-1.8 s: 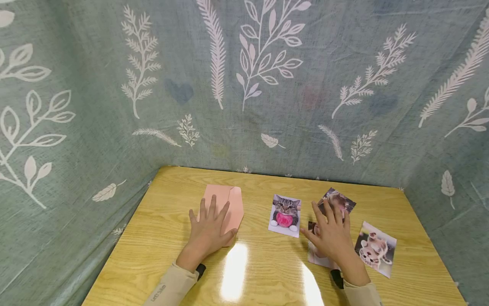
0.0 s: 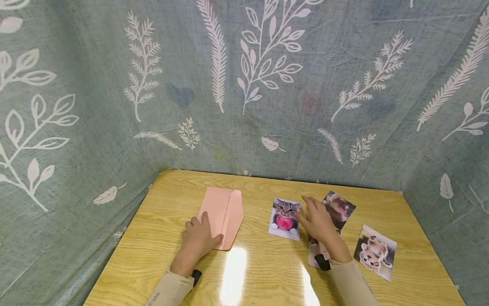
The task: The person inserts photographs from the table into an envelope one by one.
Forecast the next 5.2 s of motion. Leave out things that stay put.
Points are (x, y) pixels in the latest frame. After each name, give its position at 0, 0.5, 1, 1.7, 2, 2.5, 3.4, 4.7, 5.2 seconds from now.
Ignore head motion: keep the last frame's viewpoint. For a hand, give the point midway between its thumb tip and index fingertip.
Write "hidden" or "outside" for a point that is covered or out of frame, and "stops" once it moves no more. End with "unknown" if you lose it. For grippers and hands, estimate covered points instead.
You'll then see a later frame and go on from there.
photo of a cat with a pink heart: (285, 219) (285, 219) (285, 219) (285, 219) (285, 219) (284, 218) (263, 207) (243, 209) (239, 211)
right hand: (294, 207) (293, 204) (293, 204) (293, 208) (292, 207) (295, 202) (277, 192) (254, 192) (249, 192)

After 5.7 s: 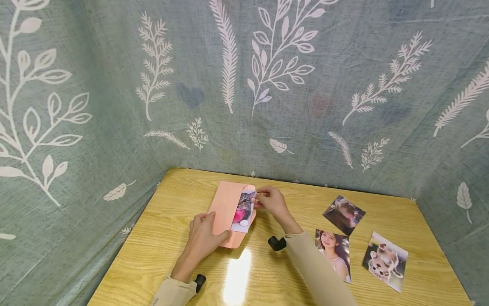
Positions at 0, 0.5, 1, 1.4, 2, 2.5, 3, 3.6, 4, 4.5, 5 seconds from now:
right hand: (251, 194) (248, 195) (247, 200) (244, 200) (238, 199) (235, 199) (249, 198) (291, 206) (320, 219) (339, 235) (341, 242)

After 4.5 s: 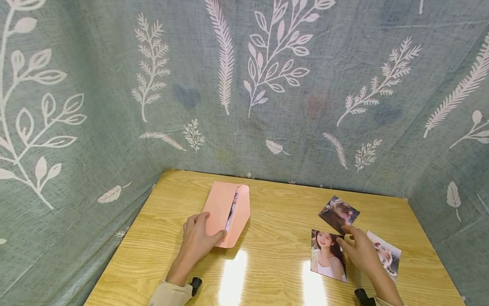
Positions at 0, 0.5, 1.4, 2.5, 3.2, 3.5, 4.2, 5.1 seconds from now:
photo of a woman in a white top: (329, 255) (329, 255) (328, 256) (305, 236) (273, 219) (262, 214) (246, 211) (242, 213)
right hand: (335, 235) (336, 241) (336, 240) (322, 223) (288, 205) (278, 200) (261, 196) (253, 197)

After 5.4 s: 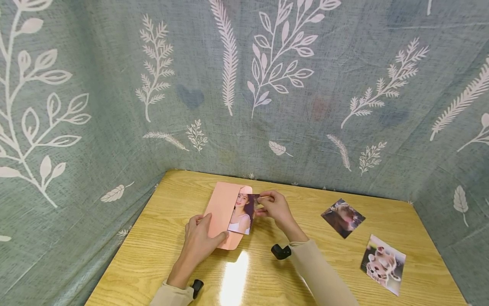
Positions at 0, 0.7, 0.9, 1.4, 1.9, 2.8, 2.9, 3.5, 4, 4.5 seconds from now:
right hand: (253, 198) (249, 199) (249, 200) (251, 200) (250, 200) (243, 201) (242, 201) (239, 200) (238, 201) (254, 201)

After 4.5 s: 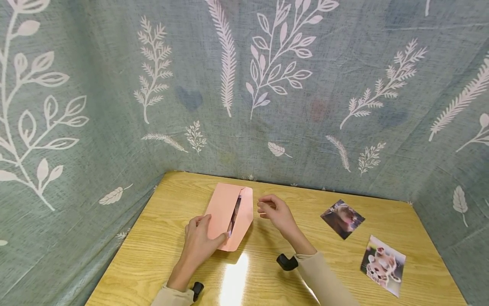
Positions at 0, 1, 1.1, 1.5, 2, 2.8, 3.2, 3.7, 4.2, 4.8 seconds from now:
photo of a pale baby animal: (383, 265) (383, 265) (383, 265) (383, 265) (383, 265) (383, 265) (384, 267) (385, 267) (379, 262) (358, 244)
right hand: (254, 203) (348, 224) (355, 226) (373, 232) (390, 243) (396, 261) (395, 261) (405, 260) (401, 255) (379, 237)

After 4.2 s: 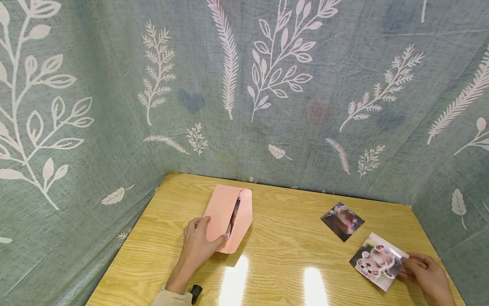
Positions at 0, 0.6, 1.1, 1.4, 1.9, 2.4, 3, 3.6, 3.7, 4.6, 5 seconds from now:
photo of a pale baby animal: (378, 262) (358, 244) (328, 234) (317, 231) (297, 223) (279, 217) (259, 214) (250, 215) (248, 216) (243, 218) (241, 218)
right hand: (400, 257) (379, 238) (346, 224) (334, 221) (314, 211) (294, 204) (274, 201) (263, 202) (261, 201) (253, 202) (250, 201)

